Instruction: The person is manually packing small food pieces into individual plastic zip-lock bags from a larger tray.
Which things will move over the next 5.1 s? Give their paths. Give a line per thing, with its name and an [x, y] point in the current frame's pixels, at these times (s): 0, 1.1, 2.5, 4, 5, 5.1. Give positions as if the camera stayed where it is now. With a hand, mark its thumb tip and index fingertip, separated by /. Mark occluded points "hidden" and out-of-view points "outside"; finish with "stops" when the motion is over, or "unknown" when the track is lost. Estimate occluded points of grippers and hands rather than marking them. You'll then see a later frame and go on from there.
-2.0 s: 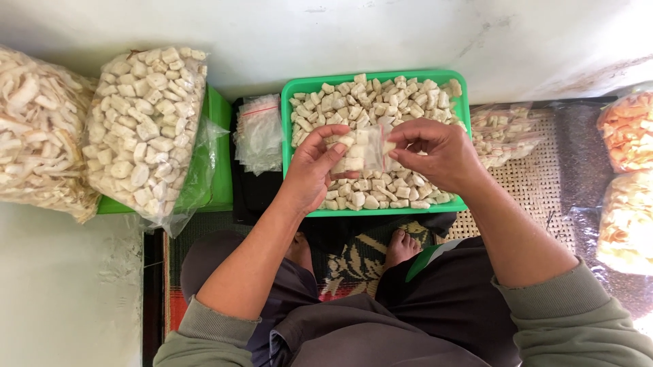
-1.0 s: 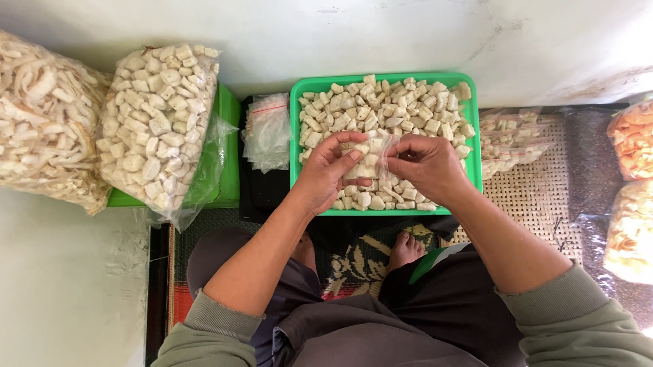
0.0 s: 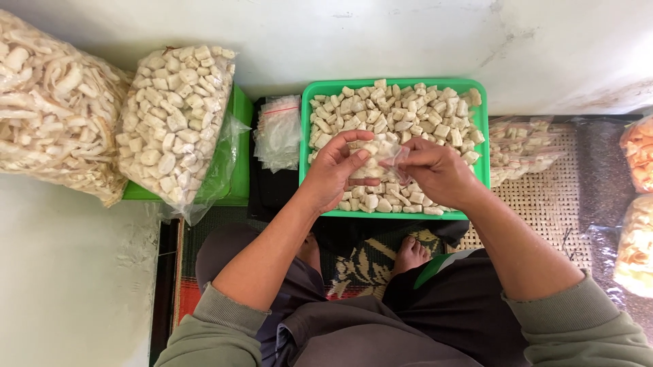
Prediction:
small clear zip-lock bag of food pieces: [375, 157] [375, 162] [368, 141] stops
left hand: [367, 150]/[371, 134] [369, 155]/[375, 142] [352, 136]/[353, 119] stops
right hand: [401, 166]/[391, 168] [400, 172]/[375, 170] [399, 175]/[403, 172] [421, 171]/[416, 171] [393, 178]/[404, 162] [390, 175]/[404, 161]

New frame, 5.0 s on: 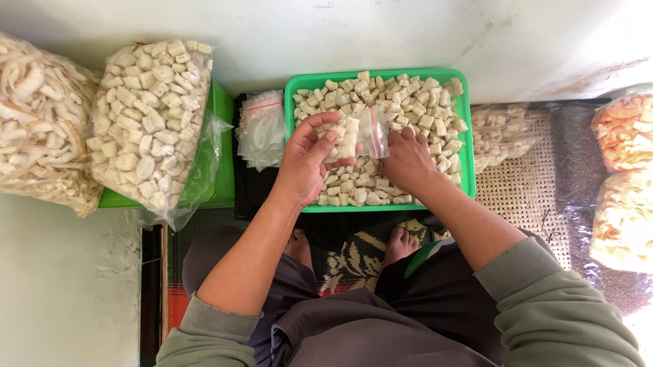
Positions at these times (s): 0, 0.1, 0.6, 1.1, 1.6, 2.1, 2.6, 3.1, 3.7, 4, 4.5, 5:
small clear zip-lock bag of food pieces: [353, 136] [354, 135] [355, 135] [354, 135] [353, 134] [352, 135] [355, 135] [358, 142] [354, 145] [356, 144] [355, 146] [356, 151]
small cream food piece: hidden hidden hidden hidden hidden hidden [390, 150] [391, 137] [385, 136] [390, 140] [383, 142] [377, 151]
left hand: [335, 133]/[335, 114] [334, 133]/[334, 115] [336, 133]/[336, 115] [335, 133]/[335, 115] [333, 133]/[334, 116] [334, 132]/[334, 115] [332, 133]/[332, 117] [337, 139]/[339, 123] [335, 138]/[340, 124] [334, 138]/[338, 125] [336, 138]/[340, 124] [340, 142]/[344, 130]
right hand: [380, 171]/[390, 154] [377, 168]/[390, 154] [388, 163]/[396, 157] [380, 161]/[384, 156] [379, 161]/[382, 157] [381, 159]/[384, 156] [396, 163]/[393, 151] [396, 145]/[394, 133] [394, 137]/[394, 139] [398, 140]/[399, 141] [394, 142]/[393, 143] [388, 148]/[386, 152]

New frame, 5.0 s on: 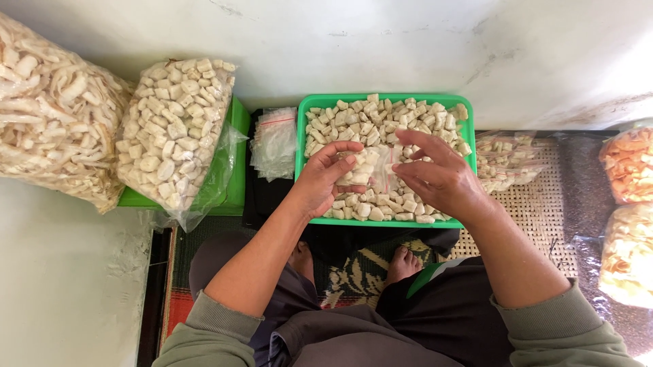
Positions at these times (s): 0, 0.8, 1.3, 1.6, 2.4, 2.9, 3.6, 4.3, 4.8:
small clear zip-lock bag of food pieces: [369, 167] [368, 177] [366, 179] [367, 180] [370, 161] [373, 165] [373, 172] [372, 187] [372, 190]
left hand: [354, 157]/[359, 146] [360, 165]/[367, 156] [363, 166]/[369, 158] [364, 167]/[371, 158] [362, 160]/[364, 140] [371, 185]/[372, 141] [376, 190]/[374, 155] [380, 215]/[379, 172] [378, 220]/[384, 181]
right hand: [401, 166]/[398, 170] [385, 181]/[388, 185] [384, 181]/[382, 189] [384, 179]/[384, 185] [379, 178]/[382, 164] [394, 171]/[384, 166] [397, 177]/[380, 175] [386, 188]/[385, 187] [392, 197]/[383, 199]

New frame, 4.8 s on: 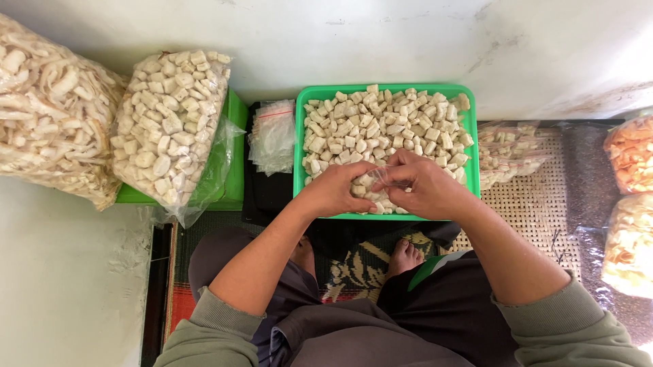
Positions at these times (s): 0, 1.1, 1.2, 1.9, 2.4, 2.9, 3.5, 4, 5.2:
small clear zip-lock bag of food pieces: [368, 182] [368, 176] [368, 175] [358, 156] stops
left hand: [375, 212]/[381, 173] [372, 203]/[371, 168] [371, 201]/[371, 167] [361, 186]/[359, 151] [360, 184]/[356, 150] stops
right hand: [389, 189]/[379, 191] [389, 182]/[390, 173] [390, 177]/[392, 170] [410, 175]/[408, 173] [389, 176]/[386, 168] [389, 179]/[386, 171] [395, 169]/[395, 168] [393, 166]/[391, 170] [391, 169]/[389, 164]

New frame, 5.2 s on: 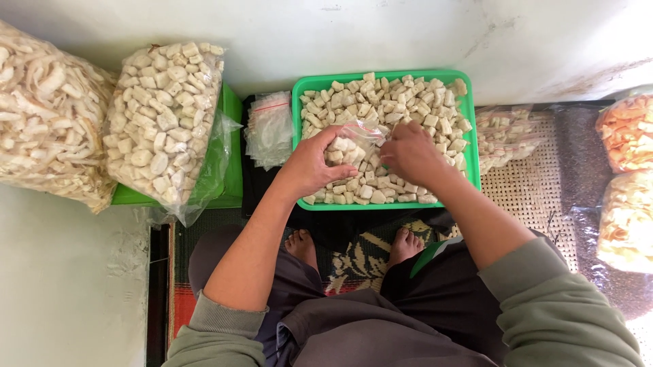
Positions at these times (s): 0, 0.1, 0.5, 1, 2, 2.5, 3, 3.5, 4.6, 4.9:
small clear zip-lock bag of food pieces: [352, 144] [352, 145] [359, 156] [364, 169] stops
small cream food piece: hidden hidden [396, 133] [389, 160] [370, 165] hidden hidden hidden hidden hidden
left hand: [359, 176]/[352, 137] [360, 177]/[354, 136] [361, 185]/[360, 147] [366, 196]/[367, 158] [369, 196]/[368, 162] [370, 192]/[369, 157] [370, 194]/[370, 158] [372, 194]/[373, 158] [369, 177]/[374, 158] [369, 178]/[375, 158]
right hand: [386, 161]/[384, 156] [391, 158]/[389, 150] [402, 140]/[401, 126] [395, 168]/[393, 155] [380, 167]/[380, 159] [382, 173]/[381, 159] [377, 171]/[379, 161] [382, 170]/[374, 164] [390, 161]/[373, 164] [388, 168]/[371, 171]

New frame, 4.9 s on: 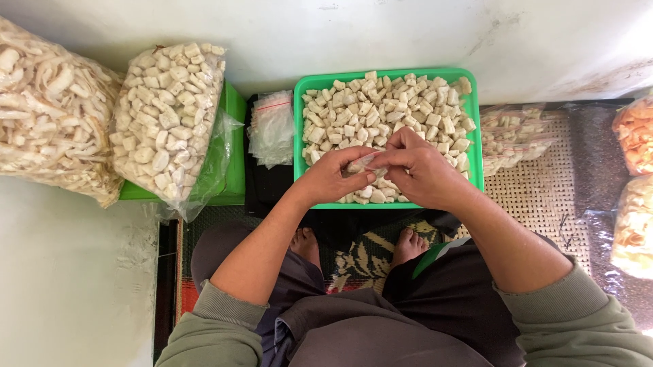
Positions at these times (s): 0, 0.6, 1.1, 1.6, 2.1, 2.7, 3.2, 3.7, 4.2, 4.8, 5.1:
small clear zip-lock bag of food pieces: [364, 166] [364, 166] [360, 172] [360, 172] [358, 171] [350, 148] [347, 145] [348, 145] [348, 146] [344, 144] [342, 144]
left hand: [372, 176]/[378, 156] [374, 180]/[377, 160] [373, 194]/[377, 163] [372, 197]/[375, 168] [373, 195]/[376, 170] [361, 171]/[359, 142] [362, 165]/[354, 135] [363, 166]/[355, 137] [362, 167]/[353, 138] [361, 166]/[352, 135] [358, 163]/[349, 134]
right hand: [391, 166]/[373, 169] [381, 174]/[379, 171] [378, 180]/[370, 180] [373, 184]/[372, 177] [373, 182]/[369, 181] [408, 151]/[406, 145] [389, 163]/[385, 162] [378, 165]/[380, 164] [383, 163]/[382, 160] [381, 159]/[379, 146] [383, 165]/[388, 157]

